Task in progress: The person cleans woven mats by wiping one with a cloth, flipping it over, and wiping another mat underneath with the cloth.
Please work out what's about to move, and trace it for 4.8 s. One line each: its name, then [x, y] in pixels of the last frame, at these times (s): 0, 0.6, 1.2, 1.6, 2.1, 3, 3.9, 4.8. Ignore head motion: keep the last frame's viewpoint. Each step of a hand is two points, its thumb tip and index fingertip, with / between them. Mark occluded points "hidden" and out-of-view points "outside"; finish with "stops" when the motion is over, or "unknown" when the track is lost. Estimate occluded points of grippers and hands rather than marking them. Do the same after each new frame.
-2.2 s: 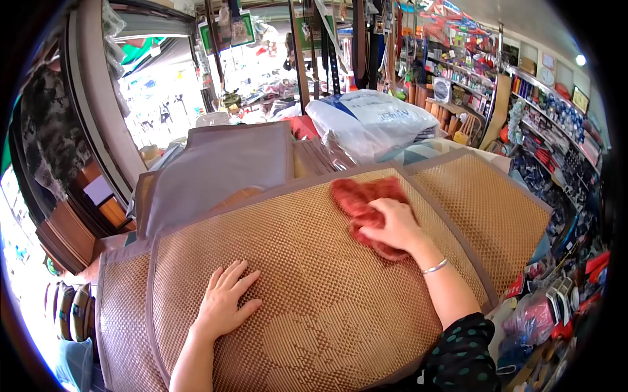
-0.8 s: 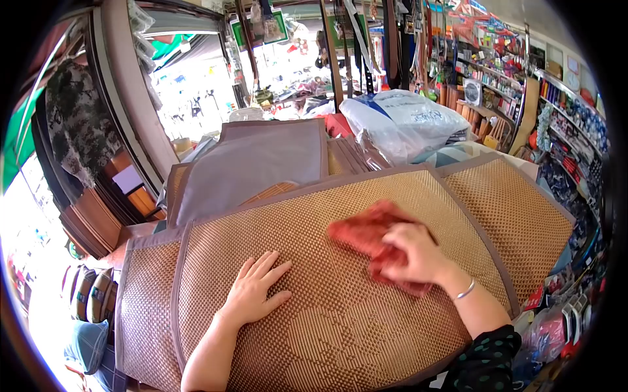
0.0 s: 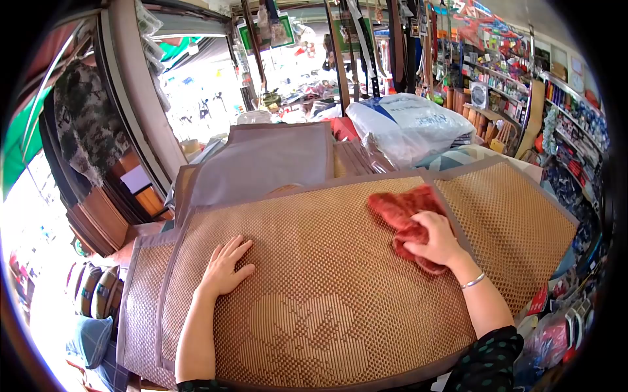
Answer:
red cleaning cloth: [411, 223] [377, 271] [357, 301] [411, 239] [418, 225] [425, 232] [350, 295] [320, 295]
right hand: [406, 248]/[412, 219] [393, 307]/[385, 275] [381, 340]/[364, 309] [407, 268]/[413, 239] [416, 248]/[422, 220] [412, 260]/[420, 231] [368, 345]/[354, 312] [333, 336]/[318, 303]

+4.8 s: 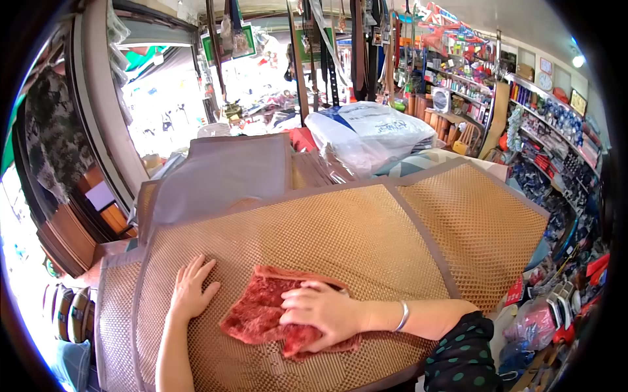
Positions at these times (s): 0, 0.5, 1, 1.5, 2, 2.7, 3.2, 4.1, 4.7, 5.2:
red cleaning cloth: [285, 310] [356, 220] [346, 218] [282, 309] [359, 227] [381, 213] [332, 244] [371, 218] [336, 241] [285, 322]
right hand: [302, 349]/[283, 317] [340, 242]/[346, 220] [339, 238]/[346, 214] [306, 345]/[288, 315] [346, 251]/[351, 227] [365, 231]/[375, 210] [331, 269]/[332, 241] [359, 240]/[367, 216] [341, 267]/[339, 237] [318, 359]/[292, 336]

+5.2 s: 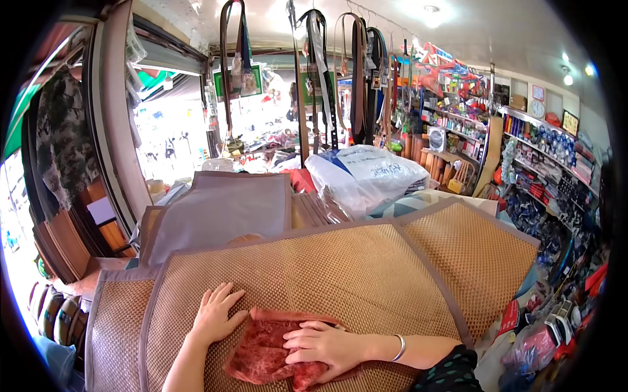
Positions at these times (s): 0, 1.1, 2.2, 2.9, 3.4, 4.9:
red cleaning cloth: [282, 346] [360, 258] [280, 351] [276, 348] [380, 248] [380, 250]
right hand: [311, 381]/[288, 358] [348, 280]/[355, 258] [305, 385]/[287, 355] [309, 388]/[285, 362] [363, 269]/[374, 248] [366, 269]/[377, 248]

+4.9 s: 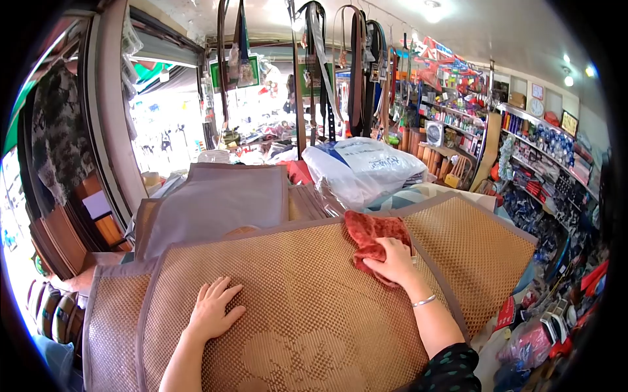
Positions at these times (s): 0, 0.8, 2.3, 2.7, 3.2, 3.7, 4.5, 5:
red cleaning cloth: [379, 243] [383, 242] [373, 243] [279, 343] [357, 259] [346, 263] [355, 258] [289, 344]
right hand: [364, 263]/[376, 241] [367, 261]/[379, 242] [362, 267]/[373, 247] [316, 352]/[303, 323] [341, 295]/[349, 274] [355, 274]/[368, 255] [351, 276]/[354, 251] [319, 382]/[291, 361]

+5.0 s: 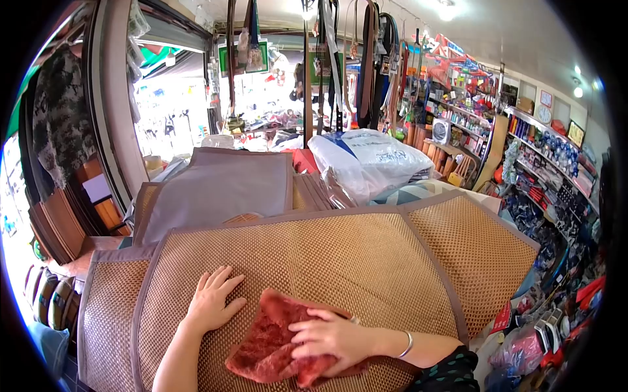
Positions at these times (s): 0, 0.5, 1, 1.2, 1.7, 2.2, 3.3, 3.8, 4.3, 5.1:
red cleaning cloth: [289, 338] [353, 262] [343, 260] [366, 250] [313, 289] [304, 299] [341, 263] [283, 345] [373, 248] [386, 240]
right hand: [319, 378]/[292, 356] [350, 289]/[352, 263] [345, 285]/[348, 257] [358, 271]/[367, 246] [327, 319]/[322, 288] [322, 343]/[309, 308] [345, 289]/[349, 262] [315, 376]/[294, 348] [362, 273]/[372, 250] [372, 260]/[383, 241]

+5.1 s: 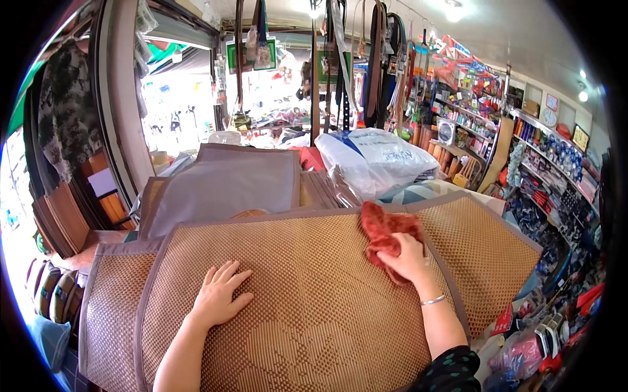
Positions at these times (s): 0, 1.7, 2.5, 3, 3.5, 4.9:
red cleaning cloth: [391, 238] [371, 247] [370, 247] [360, 247] [291, 315] [340, 270]
right hand: [377, 258]/[388, 239] [363, 271]/[373, 247] [362, 274]/[372, 249] [363, 271]/[371, 246] [322, 352]/[309, 319] [346, 306]/[348, 275]

